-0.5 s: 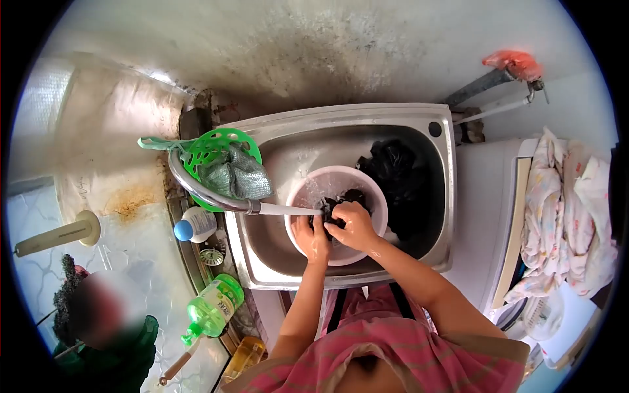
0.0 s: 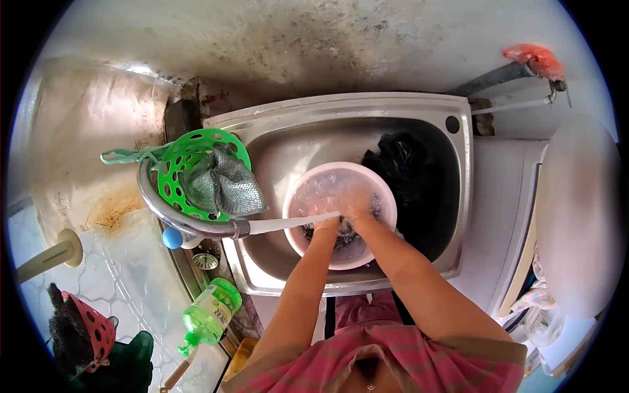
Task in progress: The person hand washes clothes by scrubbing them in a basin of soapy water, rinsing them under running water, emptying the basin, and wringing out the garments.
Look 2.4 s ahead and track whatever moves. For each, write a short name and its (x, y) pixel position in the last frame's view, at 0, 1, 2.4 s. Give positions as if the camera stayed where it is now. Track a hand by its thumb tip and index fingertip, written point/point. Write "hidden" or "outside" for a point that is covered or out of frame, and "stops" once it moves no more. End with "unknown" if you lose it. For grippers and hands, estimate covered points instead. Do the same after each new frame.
large wet black garment: (403, 177) (403, 177) (442, 234)
left hand: (339, 200)/(327, 194) (276, 209)/(272, 201) (402, 275)/(430, 260)
right hand: (335, 195)/(341, 186) (345, 246)/(346, 231) (511, 348)/(521, 345)

